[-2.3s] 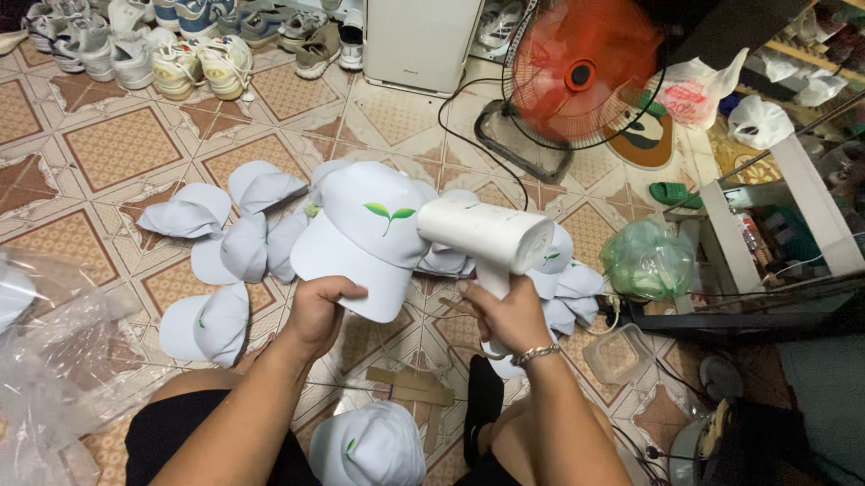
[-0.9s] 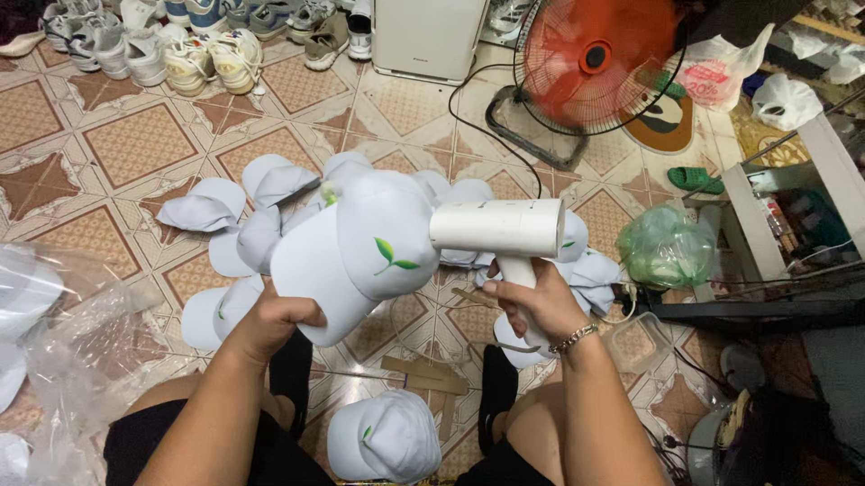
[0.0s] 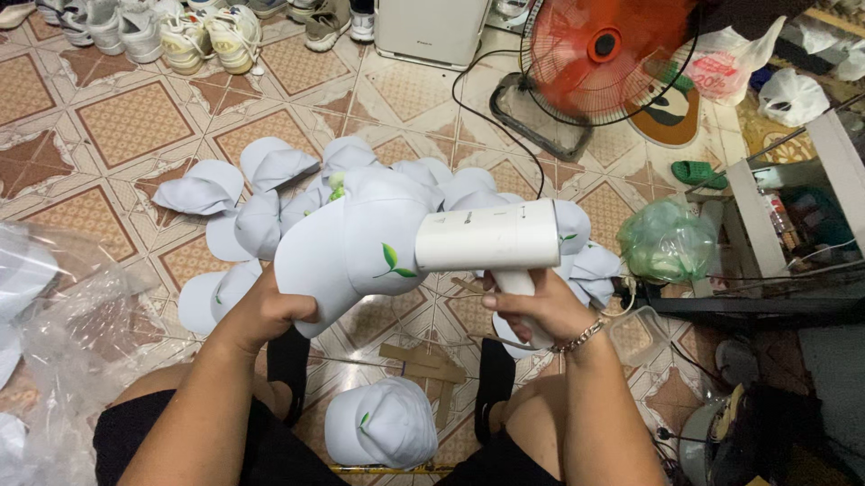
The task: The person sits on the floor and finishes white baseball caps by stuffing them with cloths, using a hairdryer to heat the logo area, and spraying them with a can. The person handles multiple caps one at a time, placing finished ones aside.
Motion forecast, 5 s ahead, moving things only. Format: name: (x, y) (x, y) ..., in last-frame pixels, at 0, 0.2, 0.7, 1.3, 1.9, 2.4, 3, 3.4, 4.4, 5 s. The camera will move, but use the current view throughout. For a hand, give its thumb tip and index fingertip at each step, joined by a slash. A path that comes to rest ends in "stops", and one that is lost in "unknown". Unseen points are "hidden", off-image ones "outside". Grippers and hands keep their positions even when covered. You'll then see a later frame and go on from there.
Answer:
white baseball cap with green sprout logo: (355, 246) (358, 246) (369, 236) (375, 243) (383, 248) (384, 268) (407, 247) (386, 225) (372, 232) (381, 222)
white handheld hairdryer: (492, 243) (496, 225) (456, 244) (460, 229) (447, 224) (508, 194) (517, 201) (506, 208) (497, 220) (481, 219)
green patterned stuffing cloth: (335, 186) (338, 187) (336, 217) (337, 222) (338, 222) (342, 207) (347, 190) (350, 179) (342, 184) (338, 206)
left hand: (309, 307)/(328, 268) (311, 306)/(328, 270) (356, 304)/(364, 266) (352, 305)/(369, 264) (360, 299)/(362, 260) (355, 279)/(356, 245) (364, 272)/(385, 247) (344, 281)/(352, 252) (337, 294)/(339, 273) (361, 288)/(364, 260)
right hand: (488, 300)/(490, 281) (487, 287)/(496, 275) (454, 293)/(465, 264) (455, 282)/(464, 257) (428, 278)/(442, 278) (477, 236)/(483, 242) (482, 243)/(487, 232) (490, 260)/(501, 252) (496, 283)/(496, 267) (475, 273)/(485, 252)

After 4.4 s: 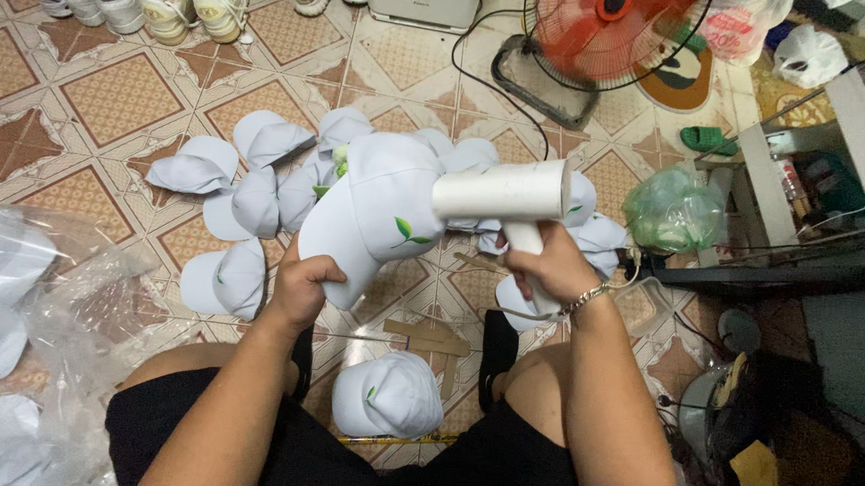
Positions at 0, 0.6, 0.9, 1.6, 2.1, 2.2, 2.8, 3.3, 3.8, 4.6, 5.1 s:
white baseball cap with green sprout logo: (373, 212) (382, 201) (376, 207) (379, 220) (380, 227) (365, 236) (383, 234) (363, 229) (363, 204) (353, 188) (358, 190)
white handheld hairdryer: (504, 197) (488, 196) (465, 201) (463, 209) (458, 203) (438, 227) (469, 195) (437, 232) (507, 190) (455, 208) (479, 199)
green patterned stuffing cloth: (341, 161) (337, 184) (335, 193) (341, 202) (344, 206) (342, 210) (343, 214) (334, 211) hidden hidden hidden
left hand: (339, 276)/(340, 255) (364, 270)/(365, 241) (367, 269)/(371, 228) (364, 279)/(378, 241) (363, 282)/(380, 244) (365, 280)/(378, 243) (363, 278)/(369, 259) (360, 270)/(361, 251) (338, 244)/(342, 211) (336, 252)/(347, 209) (333, 252)/(349, 208)
right hand: (504, 263)/(503, 247) (481, 253)/(492, 231) (465, 260)/(470, 245) (471, 258)/(470, 231) (468, 256)/(467, 221) (461, 266)/(452, 224) (473, 253)/(473, 228) (461, 269)/(455, 237) (488, 245)/(495, 237) (436, 267)/(448, 258) (458, 257)/(469, 251)

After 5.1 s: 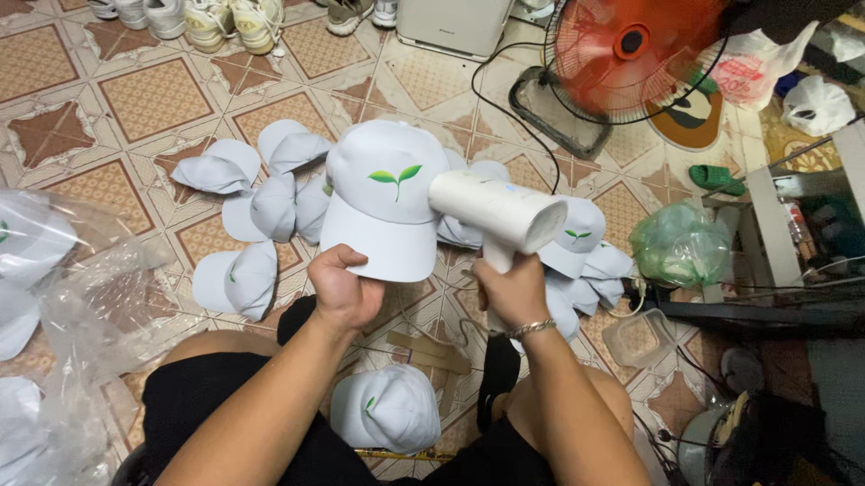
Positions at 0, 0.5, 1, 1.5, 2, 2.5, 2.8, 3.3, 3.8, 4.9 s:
white baseball cap with green sprout logo: (384, 197) (376, 202) (378, 196) (377, 191) (376, 196) (385, 202) (390, 209) (396, 224) (395, 225) (370, 195)
white handheld hairdryer: (497, 215) (477, 228) (493, 216) (482, 226) (475, 230) (513, 209) (524, 215) (539, 220) (529, 235) (479, 226)
left hand: (356, 254)/(373, 214) (350, 258)/(372, 220) (341, 257)/(363, 215) (340, 253)/(359, 212) (345, 258)/(368, 221) (346, 260)/(367, 230) (342, 264)/(372, 226) (336, 265)/(373, 230) (339, 266)/(375, 230) (334, 259)/(353, 212)
right hand: (474, 270)/(483, 265) (473, 271)/(484, 243) (472, 269)/(485, 254) (465, 281)/(477, 266) (464, 280)/(472, 262) (489, 266)/(503, 251) (513, 268)/(521, 249) (530, 278)/(539, 257) (526, 285)/(528, 257) (467, 274)/(475, 253)

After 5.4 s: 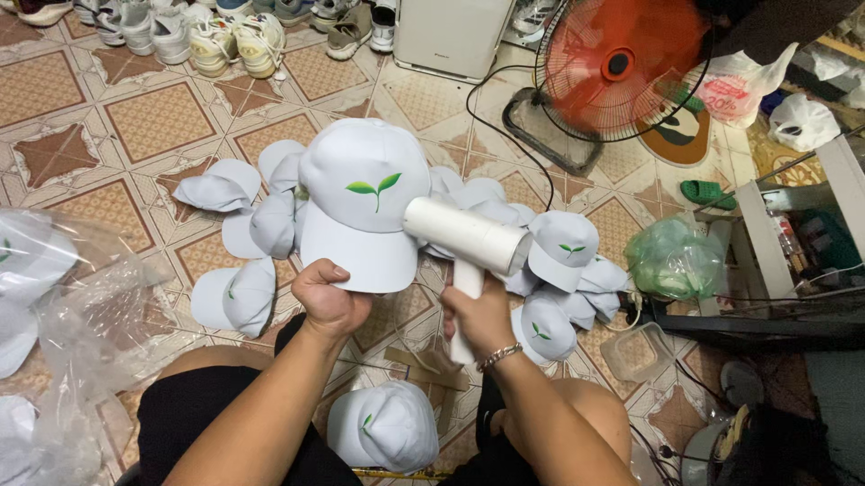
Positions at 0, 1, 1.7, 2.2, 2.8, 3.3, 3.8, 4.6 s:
white baseball cap with green sprout logo: (364, 201) (362, 190) (366, 190) (390, 211) (461, 240) (458, 246) (410, 225) (399, 235)
white handheld hairdryer: (466, 240) (471, 234) (474, 235) (574, 215) (594, 224) (592, 227) (559, 221) (483, 248)
green patterned stuffing cloth: hidden (297, 177) (301, 176) (343, 204) (394, 239) (456, 173) (409, 168) (363, 201)
left hand: (337, 270)/(355, 227) (340, 266)/(359, 226) (340, 265)/(359, 226) (354, 269)/(375, 234) (393, 250)/(425, 262) (402, 248)/(410, 225) (369, 224)/(374, 235) (373, 234)/(376, 249)
right hand: (444, 293)/(453, 282) (446, 293)/(451, 284) (449, 292)/(455, 282) (517, 249)/(526, 245) (543, 252)/(544, 246) (533, 257)/(541, 252) (511, 263)/(524, 253) (482, 298)/(483, 270)

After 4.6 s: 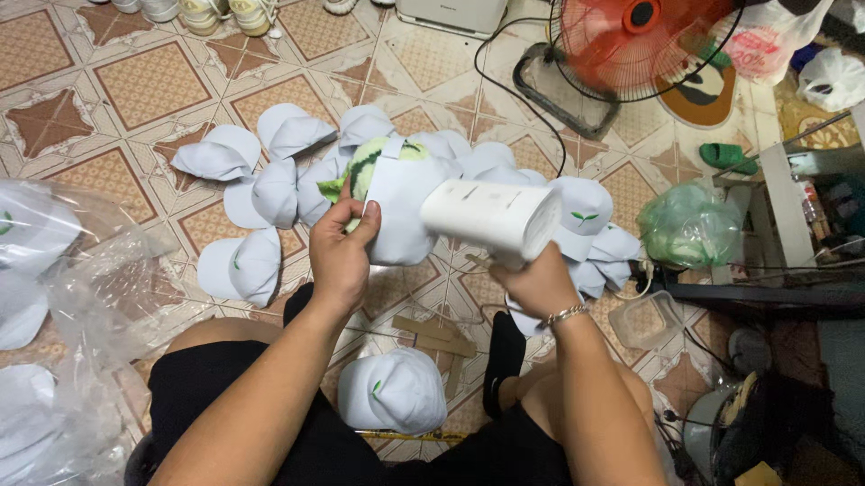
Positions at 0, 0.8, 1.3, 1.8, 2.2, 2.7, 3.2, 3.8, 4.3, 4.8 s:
white baseball cap with green sprout logo: (401, 205) (408, 204) (392, 207) (401, 209) (402, 213) (390, 228) (395, 229) (389, 225) (387, 227) (381, 228)
white handheld hairdryer: (492, 219) (511, 210) (483, 230) (519, 206) (524, 201) (503, 230) (530, 206) (524, 216) (524, 223) (523, 229)
green patterned stuffing cloth: (362, 169) (367, 163) (380, 154) (393, 154) (406, 155) (415, 167) (402, 161) (388, 141) stops
left hand: (374, 205)/(378, 221) (372, 202)/(373, 222) (361, 199)/(373, 204) (354, 199)/(362, 217) (351, 197)/(357, 215) (337, 183)/(359, 192) (328, 183)/(348, 188) (324, 188)/(350, 180) (327, 189)/(353, 183) (320, 189)/(351, 185)
right hand: (490, 271)/(493, 242) (504, 269)/(511, 249) (492, 274)/(495, 231) (502, 263)/(516, 231) (512, 262)/(521, 250) (516, 279)/(518, 251) (526, 272)/(533, 258) (522, 278)/(527, 262) (522, 284)/(526, 262) (528, 282)/(531, 263)

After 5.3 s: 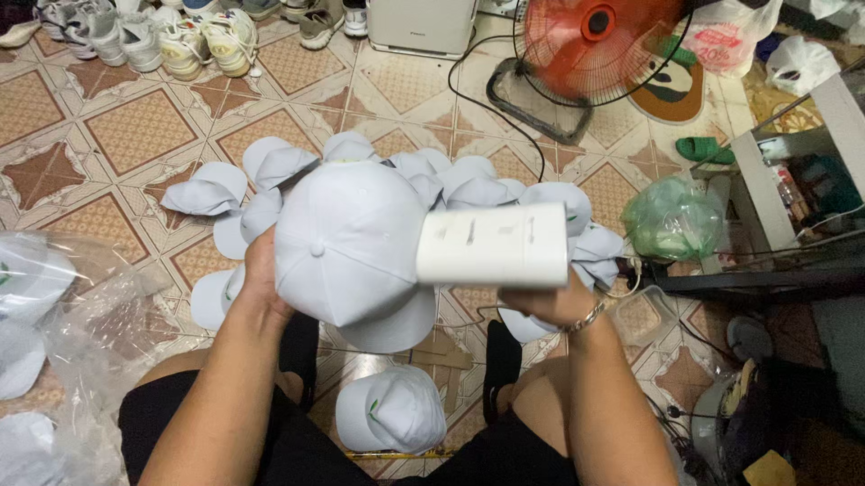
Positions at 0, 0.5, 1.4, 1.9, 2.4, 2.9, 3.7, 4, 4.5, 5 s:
white baseball cap with green sprout logo: (354, 251) (356, 252) (358, 226) (362, 234) (373, 232) (365, 236) (379, 242) (359, 238) (359, 227) (393, 239)
white handheld hairdryer: (493, 247) (506, 251) (434, 241) (426, 245) (461, 208) (444, 233) (452, 219) (426, 241) (438, 235) (536, 183)
green patterned stuffing cloth: hidden hidden (324, 192) (332, 206) (336, 198) (340, 200) (348, 206) (346, 193) (341, 178) hidden
left hand: (295, 217)/(322, 211) (301, 222)/(327, 216) (328, 220)/(345, 224) (343, 230)/(357, 239) (342, 226)/(356, 241) (339, 225)/(355, 236) (349, 231)/(360, 248) (326, 226)/(344, 236) (318, 229)/(338, 232) (319, 216)/(342, 213)
right hand: (496, 297)/(499, 284) (503, 293)/(506, 286) (445, 284)/(436, 251) (442, 279)/(432, 242) (469, 262)/(475, 242) (459, 273)/(457, 241) (460, 265)/(455, 234) (445, 278)/(436, 248) (449, 269)/(451, 254) (499, 222)/(513, 214)

